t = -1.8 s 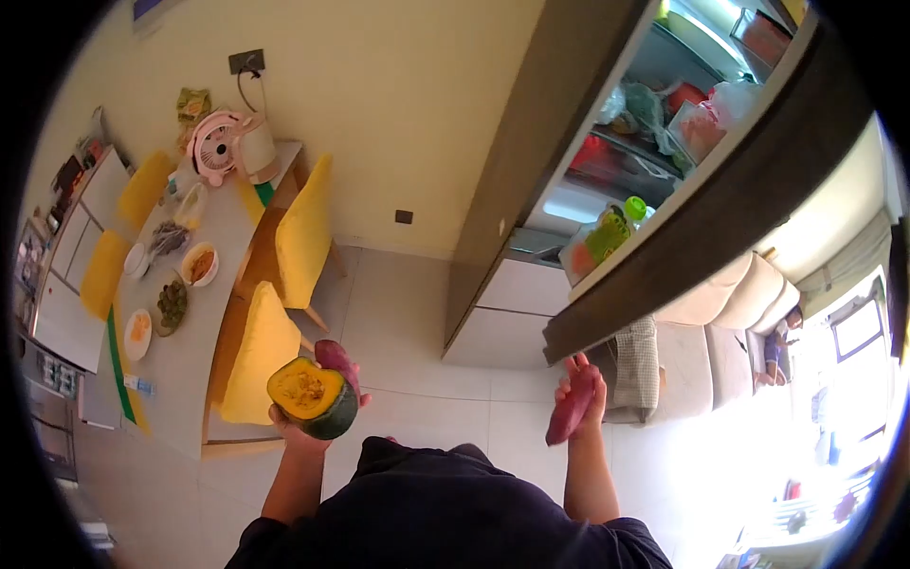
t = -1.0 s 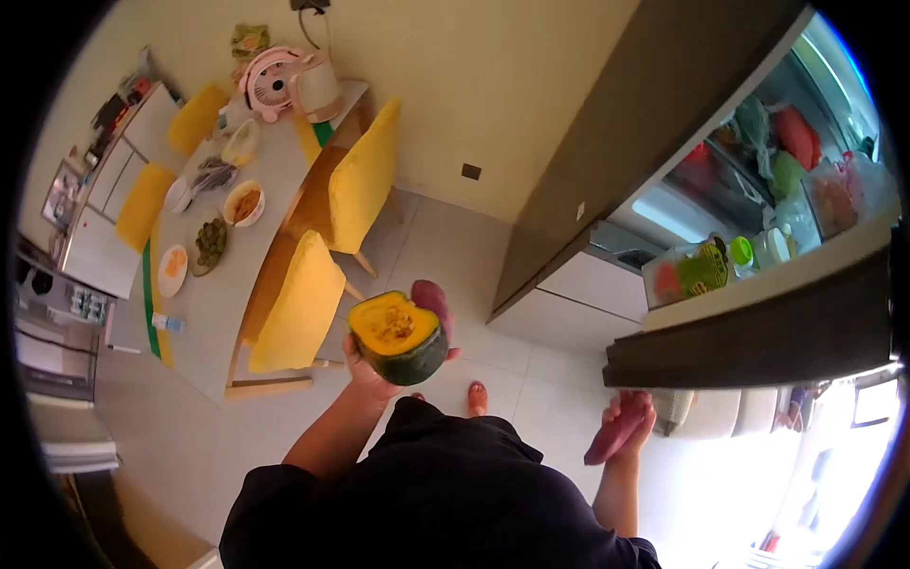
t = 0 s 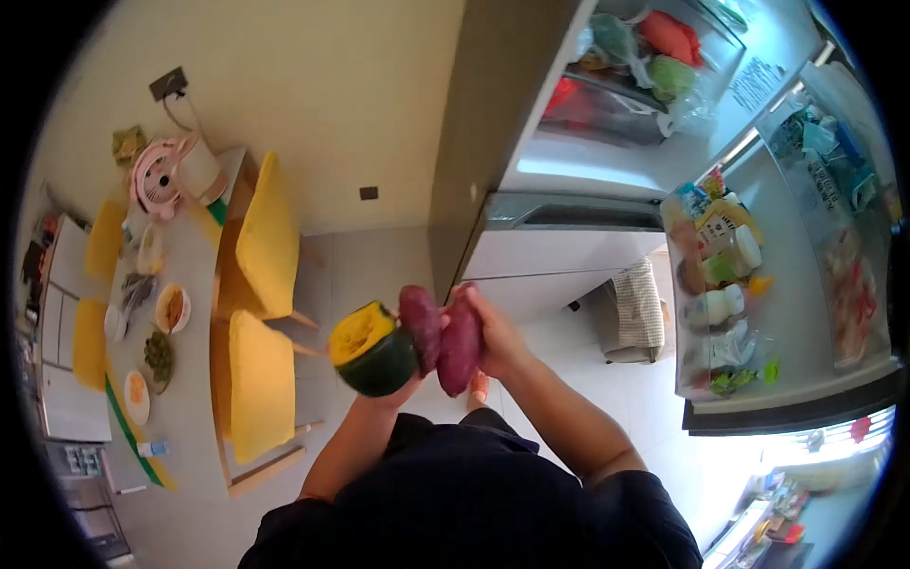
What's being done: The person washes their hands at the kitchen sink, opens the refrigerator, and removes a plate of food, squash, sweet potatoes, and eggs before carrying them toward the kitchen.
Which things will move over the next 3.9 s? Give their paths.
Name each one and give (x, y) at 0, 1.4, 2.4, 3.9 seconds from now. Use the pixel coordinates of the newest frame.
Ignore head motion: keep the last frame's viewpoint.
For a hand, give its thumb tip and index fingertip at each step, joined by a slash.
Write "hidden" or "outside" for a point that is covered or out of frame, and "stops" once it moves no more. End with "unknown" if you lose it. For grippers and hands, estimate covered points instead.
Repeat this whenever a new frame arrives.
cut green squash with orange flesh: (373, 350) (512, 173) (483, 187) (444, 193)
short dark purple sweet potato: (419, 326) (539, 161) (514, 172) (478, 177)
long purple sweet potato: (459, 341) (567, 181) (548, 192) (516, 194)
clear plastic refrigerator drawer: (600, 115) (600, 115) (588, 113) (606, 138)
red plastic bag with loose handles: (562, 97) (562, 97) (562, 97) (605, 72)
left hand: (354, 328)/(398, 310) (509, 158)/(522, 146) (487, 168)/(493, 155) (446, 174)/(456, 158)
right hand: (471, 291)/(457, 292) (579, 169)/(551, 161) (615, 114)/(602, 118) (648, 105)/(637, 93)

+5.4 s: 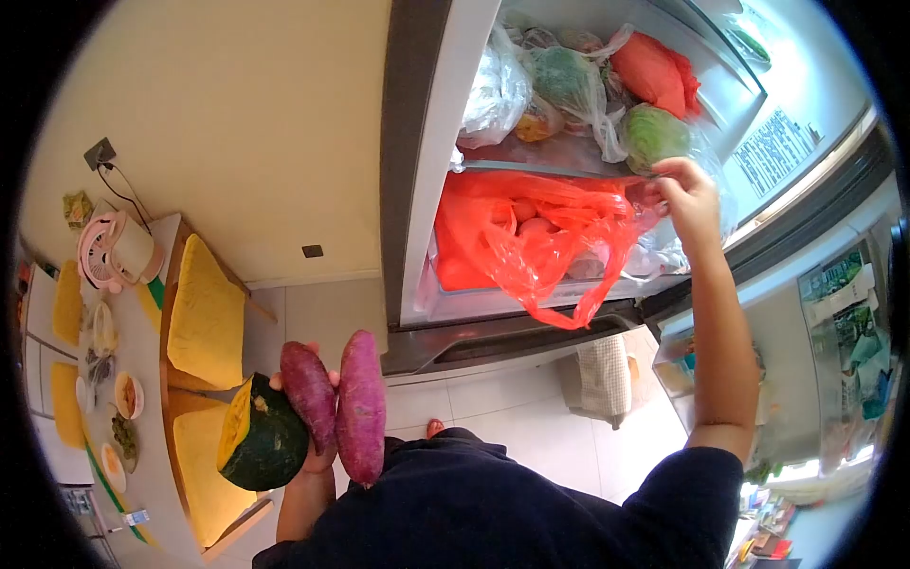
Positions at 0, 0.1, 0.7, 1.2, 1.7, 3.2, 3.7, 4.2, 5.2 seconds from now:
cut green squash with orange flesh: (263, 434) (264, 434) (260, 444) (256, 445) (255, 445) (248, 451) (251, 451) (250, 450) (259, 441)
short dark purple sweet potato: (309, 391) (309, 391) (303, 399) (297, 399) (296, 398) (284, 404) (288, 404) (287, 404) (299, 396)
long purple sweet potato: (361, 408) (362, 407) (354, 413) (349, 413) (348, 411) (333, 414) (339, 415) (337, 414) (347, 408)
left hand: (275, 392)/(283, 375) (275, 391)/(281, 375) (261, 407)/(265, 387) (257, 412)/(263, 392) (253, 414)/(261, 387) (245, 418)/(252, 394) (248, 416)/(256, 393) (248, 416)/(256, 397) (258, 410)/(266, 389)
right hand: (661, 181)/(649, 172) (681, 201)/(669, 186) unknown

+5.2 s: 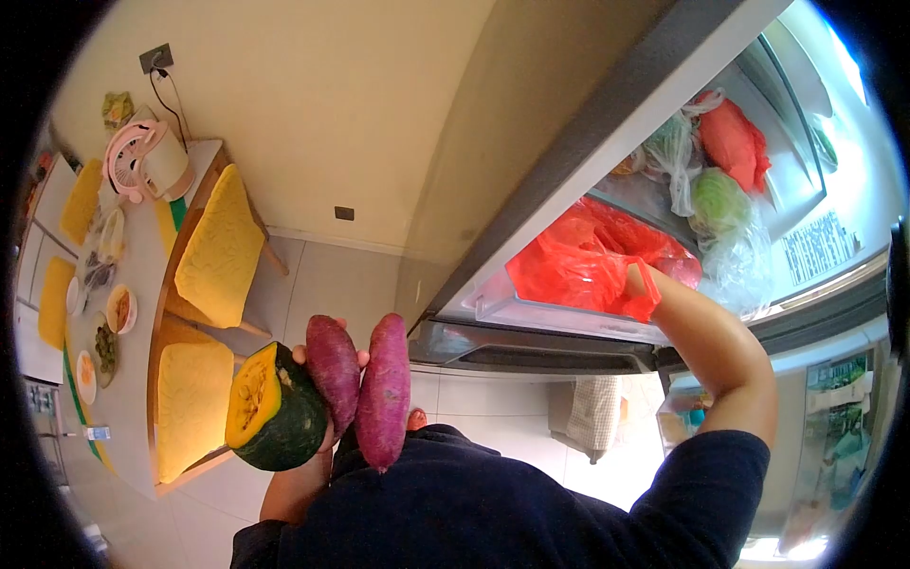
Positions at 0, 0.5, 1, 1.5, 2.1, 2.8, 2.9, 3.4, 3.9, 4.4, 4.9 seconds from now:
cut green squash with orange flesh: (276, 408) (280, 406) (280, 407) (280, 405) (289, 407) (283, 402) (284, 396) (301, 372) (314, 391) (321, 429) (329, 432)
short dark purple sweet potato: (333, 368) (338, 367) (335, 367) (334, 364) (331, 365) (339, 365) (344, 361) (367, 347) (377, 357) (363, 376) (362, 364)
long purple sweet potato: (384, 393) (388, 391) (384, 390) (382, 386) (377, 401) (389, 389) (393, 388) (412, 383) (424, 388) (416, 386) (415, 363)
clear plastic refrigerator drawer: (569, 309) (569, 309) (569, 309) (569, 309) (569, 309) (569, 309) (569, 309) (569, 309) (569, 309) (599, 273) (593, 215)
red plastic bag with loose handles: hidden hidden hidden hidden hidden (585, 264) (584, 264) (600, 217) stops
handful of eggs: hidden hidden hidden hidden hidden (634, 253) (653, 252) (674, 409) (558, 404) (544, 395) (544, 291)
left hand: (282, 374)/(298, 353) (287, 372)/(303, 351) (285, 369)/(302, 345) (280, 371)/(300, 350) (232, 405)/(304, 354) (287, 366)/(306, 343) (292, 361)/(313, 340) (314, 340)/(341, 323) (329, 360)/(349, 332) (325, 386)/(333, 354) (328, 390)/(328, 354)

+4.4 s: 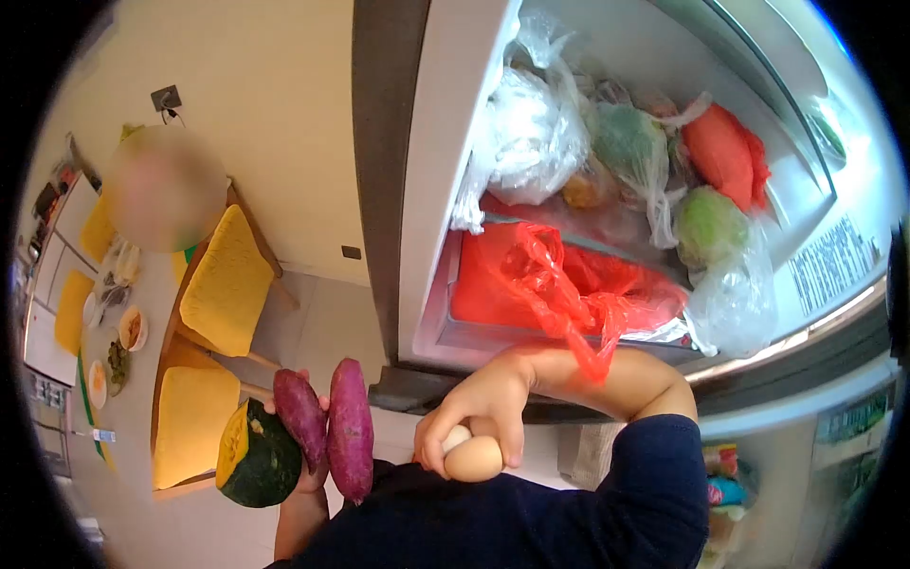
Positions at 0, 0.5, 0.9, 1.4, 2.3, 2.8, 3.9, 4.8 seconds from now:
cut green squash with orange flesh: (259, 455) (265, 459) (256, 518) (230, 523) outside outside hidden hidden
short dark purple sweet potato: (300, 415) (299, 405) (288, 470) (280, 508) outside outside hidden hidden
long purple sweet potato: (350, 430) (350, 408) (338, 473) (324, 534) outside outside hidden hidden
refrigerator door with shelves: (789, 477) (789, 477) (789, 477) (789, 477) (789, 477) (779, 531) outside hidden
clear plastic refrigerator drawer: (562, 320) (567, 254) (584, 271) (584, 271) (584, 271) (584, 271) (584, 271) hidden
handful of eggs: (469, 454) (493, 341) (470, 334) (480, 536) outside hidden outside hidden
left hand: (267, 420)/(272, 393) (267, 423)/(268, 392) (264, 476)/(263, 446) (238, 504)/(251, 492) unknown
right hand: (522, 472)/(450, 475) (531, 342)/(474, 361) (506, 349)/(441, 346) (515, 556)/(465, 520) outside (777, 526)/(786, 519) outside unknown

